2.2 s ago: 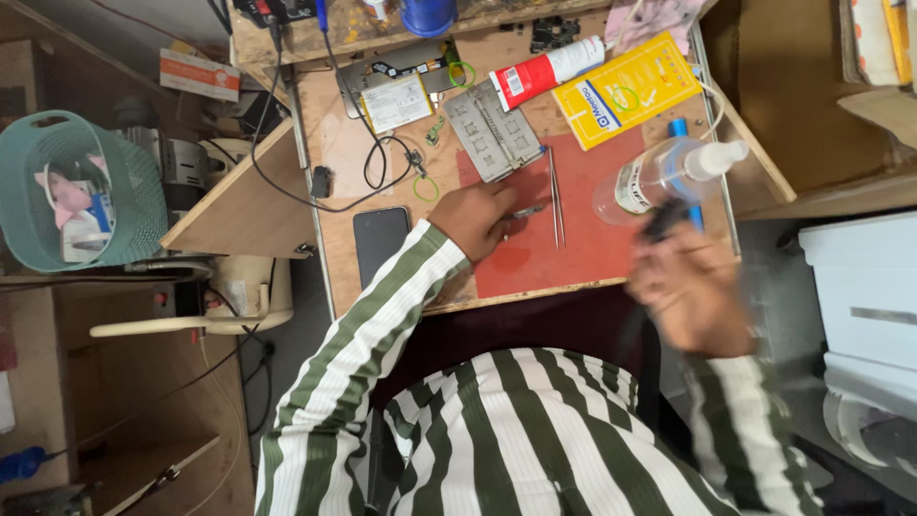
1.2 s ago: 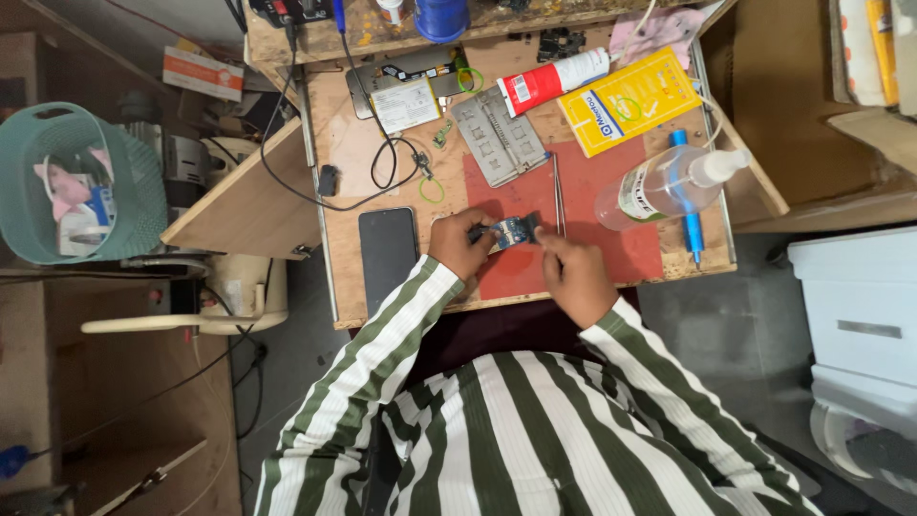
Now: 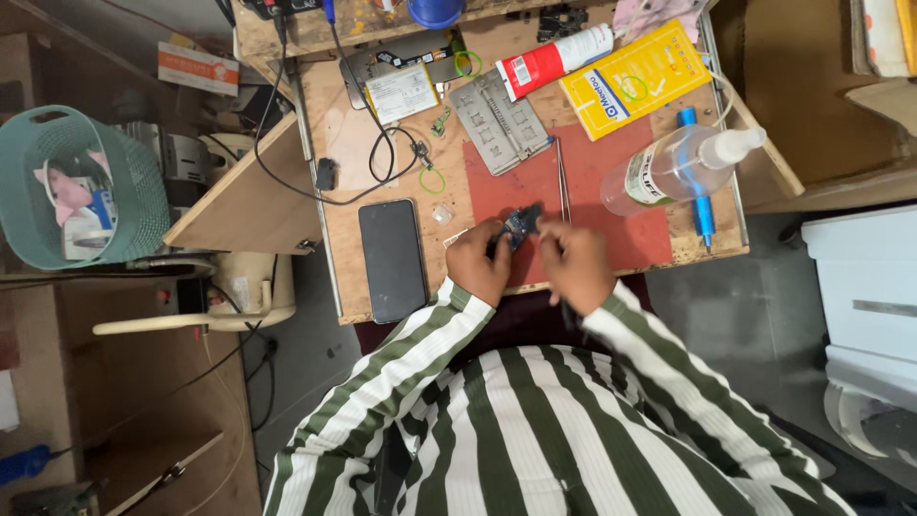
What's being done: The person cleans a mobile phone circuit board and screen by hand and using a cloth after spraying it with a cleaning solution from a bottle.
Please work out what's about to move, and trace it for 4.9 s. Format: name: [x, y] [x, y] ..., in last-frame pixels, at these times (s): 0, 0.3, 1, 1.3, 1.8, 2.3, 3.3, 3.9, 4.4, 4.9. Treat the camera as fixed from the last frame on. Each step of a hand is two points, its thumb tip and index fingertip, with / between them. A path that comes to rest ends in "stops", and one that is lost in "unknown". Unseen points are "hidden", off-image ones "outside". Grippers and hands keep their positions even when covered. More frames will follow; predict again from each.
blue phone circuit board: [510, 234] [507, 232] [505, 235] [509, 234] [504, 229] [505, 228] [504, 215] [515, 227] [495, 214] [482, 191]
black cleaning brush: [552, 255] [551, 251] [546, 249] [552, 250] [550, 260] [551, 238] [573, 229] [583, 221] [578, 204] [551, 244]
left hand: [505, 236]/[498, 224] [503, 237]/[496, 224] [505, 236]/[497, 229] [507, 239]/[498, 231] [503, 229]/[498, 231] [501, 228]/[499, 229] [496, 210]/[504, 198] [517, 216]/[528, 195] [489, 198]/[498, 179] [458, 177]/[468, 143]
right hand: [544, 233]/[532, 219] [543, 231]/[530, 220] [539, 236]/[531, 225] [541, 233]/[536, 223] [546, 251]/[539, 239] [547, 241]/[539, 228] [571, 234]/[564, 210] [549, 205]/[563, 202] [558, 200]/[563, 183] [648, 191]/[787, 119]

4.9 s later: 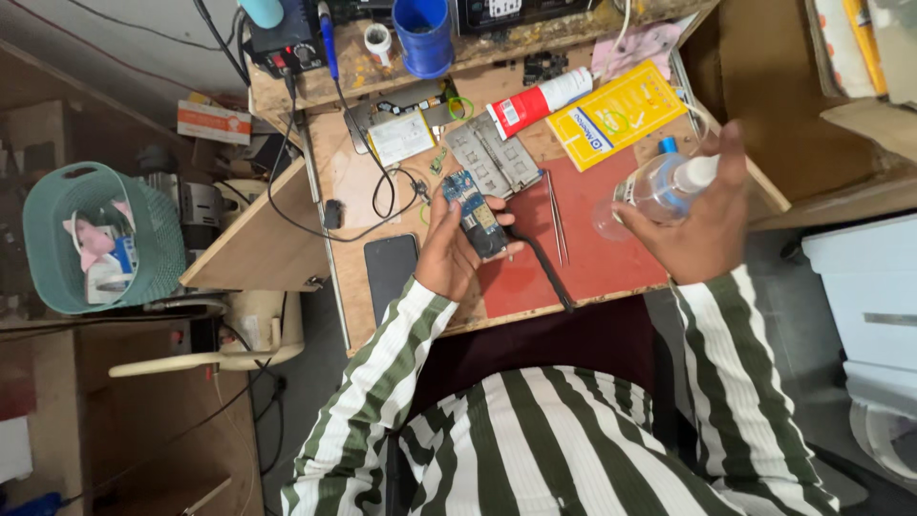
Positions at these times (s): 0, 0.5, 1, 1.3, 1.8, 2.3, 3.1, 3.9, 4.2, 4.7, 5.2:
blue phone circuit board: [474, 215] [465, 200] [476, 191] [479, 192] [483, 197] [490, 201] [507, 202] [512, 209] [505, 208] stops
clear spray bottle: [659, 192] [684, 201] [583, 277] [562, 299] [585, 273] [580, 281] [568, 287] [568, 303] [571, 291] stops
left hand: [451, 202]/[460, 172] [442, 190]/[449, 154] [453, 183]/[459, 142] [442, 181]/[464, 142] [445, 185]/[476, 146] [448, 189]/[491, 156] [490, 201]/[530, 178] [475, 188]/[518, 169] [469, 187]/[516, 171] [468, 189]/[510, 169] [465, 189]/[506, 164]
right hand: [627, 211]/[738, 141] [671, 203]/[808, 122] [550, 273]/[576, 186] [525, 287]/[549, 212] [553, 258]/[592, 184] [550, 270]/[588, 190] [536, 280]/[571, 195] [530, 285]/[561, 207] [541, 276]/[582, 200] [544, 276]/[587, 202] [550, 284]/[586, 200]

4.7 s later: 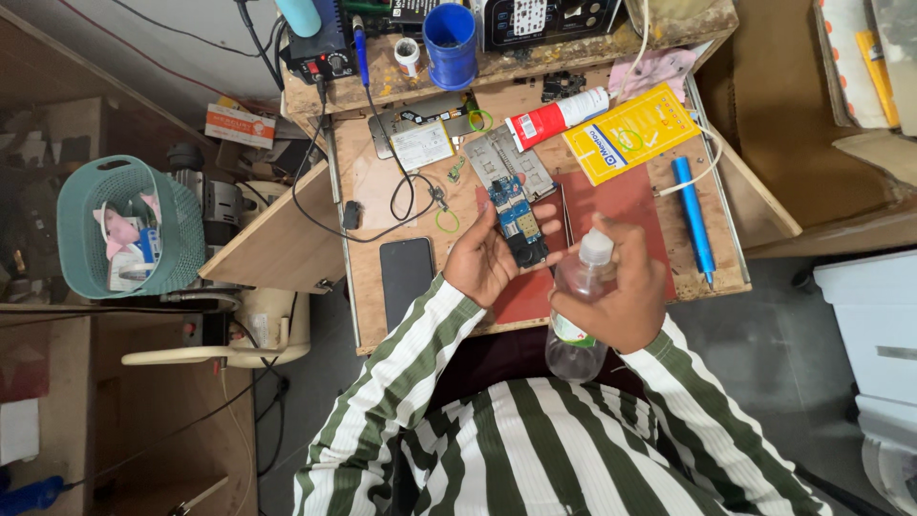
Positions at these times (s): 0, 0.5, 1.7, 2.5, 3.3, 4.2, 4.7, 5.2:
blue phone circuit board: [517, 221] [517, 221] [500, 203] [525, 217] [518, 205] [492, 199] [469, 204] [497, 224]
clear spray bottle: [582, 307] [587, 306] [588, 307] [590, 299] [603, 320] [667, 217] stops
left hand: [485, 203]/[525, 186] [483, 202]/[522, 181] [464, 193]/[502, 170] [503, 214]/[526, 200] [477, 192]/[519, 186] [467, 194]/[491, 177] [468, 198]/[466, 167] [476, 211]/[509, 174]
right hand: [556, 287]/[599, 217] [561, 295]/[599, 215] [563, 297]/[600, 220] [564, 281]/[610, 210] [570, 305]/[596, 229] [633, 216]/[753, 171] [662, 230]/[764, 201] [551, 277]/[565, 265]

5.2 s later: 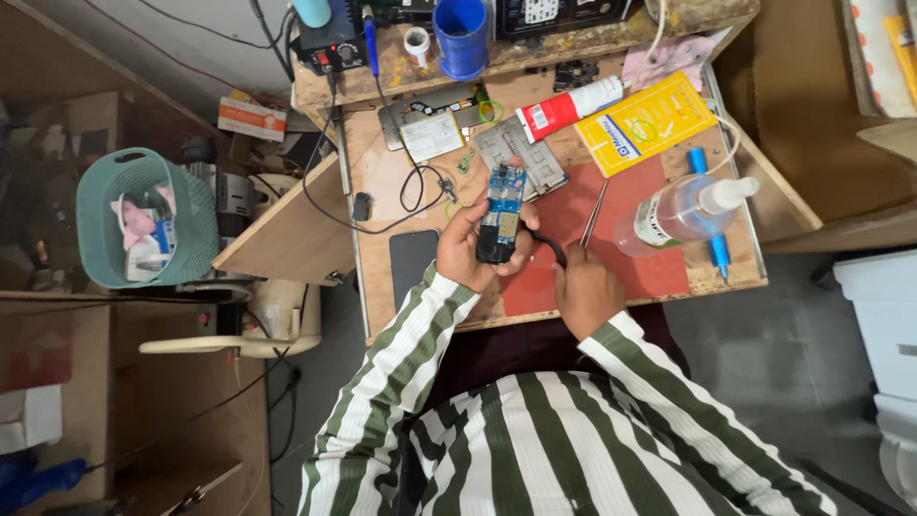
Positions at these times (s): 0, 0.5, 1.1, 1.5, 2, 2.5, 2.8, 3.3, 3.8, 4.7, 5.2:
blue phone circuit board: [500, 214] [482, 206] [490, 209] [494, 216] [485, 211] [493, 208] [496, 210] [519, 219] [500, 214] [514, 218] [510, 220]
black cleaning brush: [559, 255] [578, 240] [558, 240] [528, 259] [539, 257] [532, 261] [538, 270] [554, 217] [530, 243] [550, 234] [532, 247]
left hand: [479, 201]/[512, 163] [458, 182]/[486, 147] [472, 190]/[495, 154] [481, 194]/[508, 160] [470, 189]/[492, 156] [475, 187]/[494, 157] [476, 186]/[494, 156] [501, 196]/[512, 168] [488, 195]/[491, 159] [499, 195]/[506, 158] [495, 197]/[504, 161]
right hand: [556, 268]/[570, 255] [574, 248]/[568, 219] [557, 240]/[552, 221] [533, 267]/[529, 243] [541, 267]/[539, 251] [533, 268]/[533, 247] [536, 271]/[535, 250] [552, 226]/[547, 203] [532, 261]/[530, 236] [546, 241]/[542, 199] [530, 253]/[526, 211]

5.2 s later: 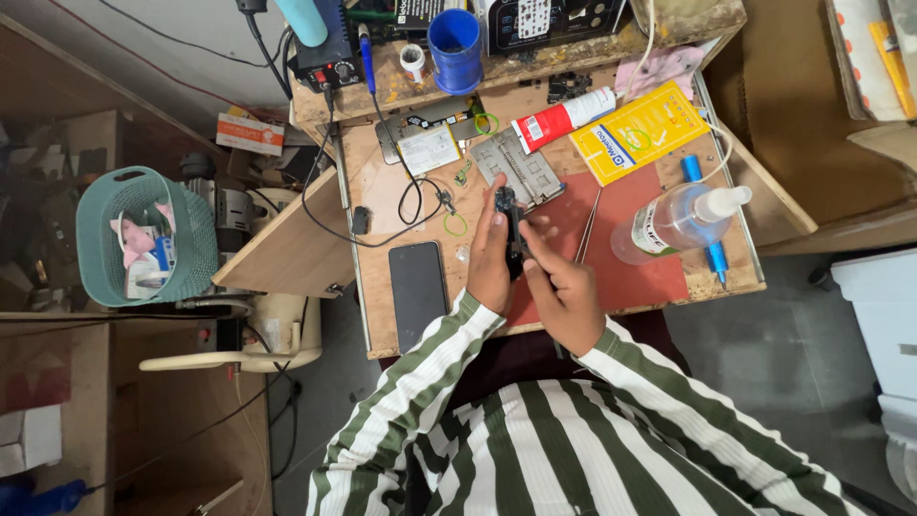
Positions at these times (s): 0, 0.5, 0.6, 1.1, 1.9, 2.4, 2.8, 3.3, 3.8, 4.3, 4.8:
blue phone circuit board: [510, 234] [521, 236] [511, 238] [522, 239] [513, 241] [519, 243] [525, 240] [510, 231] [514, 225] [528, 244] [515, 231]
black cleaning brush: [532, 261] [538, 253] [527, 281] [540, 243] [534, 282] [535, 263] [540, 259] [533, 297] [540, 261] [552, 291] [535, 304]
left hand: [495, 213]/[504, 177] [511, 223]/[514, 187] [498, 219]/[506, 185] [514, 226]/[517, 190] [504, 224]/[512, 192] [509, 222]/[528, 199] [512, 220]/[537, 204] [488, 208]/[516, 190] [496, 203]/[523, 180] [513, 214]/[555, 199] [493, 208]/[525, 179]
right hand: [530, 266]/[525, 225] [542, 241]/[540, 202] [527, 284]/[520, 246] [541, 234]/[539, 198] [532, 279]/[527, 239] [538, 264]/[532, 218] [545, 256]/[537, 211] [536, 297]/[522, 253] [547, 259]/[540, 220] [562, 300]/[534, 263] [534, 309]/[518, 261]

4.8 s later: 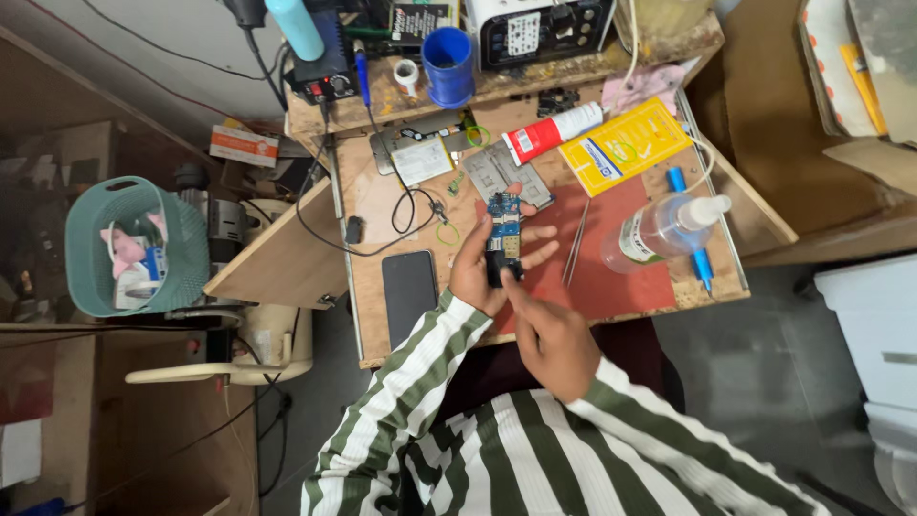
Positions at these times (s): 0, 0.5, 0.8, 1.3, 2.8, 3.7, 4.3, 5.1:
blue phone circuit board: [504, 239] [509, 240] [514, 247] [515, 254] [510, 252] [501, 245] [511, 246] [511, 240]
black cleaning brush: [524, 311] [538, 263] [536, 266] [539, 275] [533, 260] [517, 281] [535, 252] [532, 283]
left hand: [483, 217]/[515, 189] [490, 217]/[513, 186] [499, 224]/[525, 200] [505, 234]/[527, 215] [504, 229]/[527, 219] [487, 225]/[511, 209] [502, 223]/[525, 216] [501, 219]/[528, 222]
right hand: [524, 316]/[507, 269] [533, 253]/[527, 211] [533, 258]/[530, 219] [536, 273]/[530, 231] [528, 251]/[523, 213] [511, 280]/[504, 237] [531, 241]/[529, 202] [530, 271]/[524, 233]

